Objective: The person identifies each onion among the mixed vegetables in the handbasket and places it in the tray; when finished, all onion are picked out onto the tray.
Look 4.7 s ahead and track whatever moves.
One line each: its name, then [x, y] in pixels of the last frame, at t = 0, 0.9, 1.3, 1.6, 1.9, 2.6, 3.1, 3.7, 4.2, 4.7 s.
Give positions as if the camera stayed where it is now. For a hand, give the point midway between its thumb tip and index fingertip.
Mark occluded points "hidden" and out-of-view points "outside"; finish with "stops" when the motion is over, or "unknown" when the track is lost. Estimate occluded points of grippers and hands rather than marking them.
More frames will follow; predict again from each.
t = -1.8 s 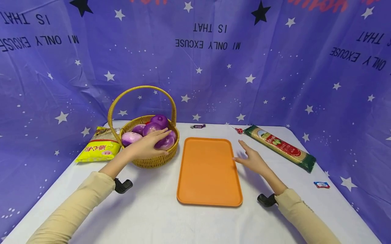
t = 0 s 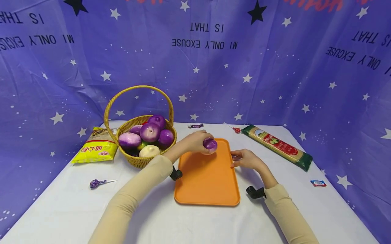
purple and white onion: [210, 144] [217, 141] [221, 141] stops
purple onion with pale root end: [150, 132] [150, 132] [150, 132] [150, 132] [154, 132] [154, 132] [179, 132] [201, 139] stops
left hand: [212, 147] [218, 141] [205, 135] [180, 135] [162, 134] [155, 133] [181, 132] [203, 139] stops

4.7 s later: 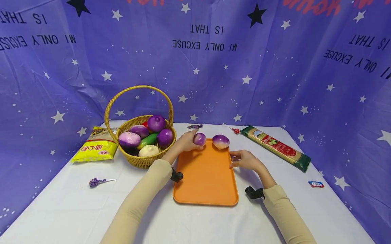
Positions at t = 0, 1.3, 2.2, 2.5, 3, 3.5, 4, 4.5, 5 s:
pale lilac onion: [129, 140] [132, 139] [183, 132] [193, 147] [192, 152] [189, 157] [197, 160] stops
left hand: [199, 138] [134, 136] [184, 131] [195, 147] [193, 151] [189, 141] [168, 134] stops

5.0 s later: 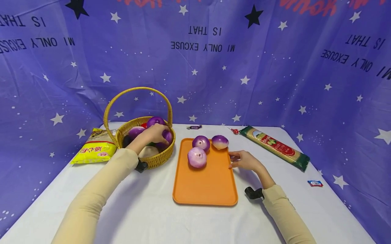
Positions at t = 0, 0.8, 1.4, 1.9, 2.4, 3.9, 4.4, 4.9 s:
deep purple onion: [165, 137] [184, 135] [212, 150] [214, 153] [223, 157] [216, 158] stops
left hand: [167, 137] [185, 133] [215, 148] [217, 150] [223, 154] [205, 147] [161, 121] [140, 129]

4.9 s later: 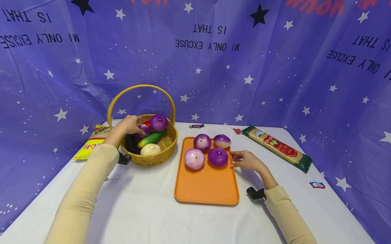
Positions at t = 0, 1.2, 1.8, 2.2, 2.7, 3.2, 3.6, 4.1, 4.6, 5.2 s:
purple onion with pale patch: [142, 130] [176, 147] [193, 164] [193, 166] [191, 165] stops
deep purple onion: [158, 123] [158, 123] [158, 123] [158, 123] [158, 123] [158, 123] [160, 124] [160, 124] [160, 119] [176, 134]
left hand: [142, 127] [174, 145] [192, 162] [192, 162] [189, 158] [173, 133] [161, 119] [160, 122] [159, 119] [174, 135]

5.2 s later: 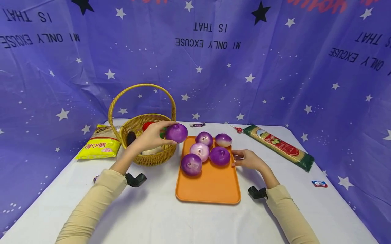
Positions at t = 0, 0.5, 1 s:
deep purple onion: [177, 134] [205, 158] [213, 172]
left hand: [176, 134] [205, 159] [215, 174]

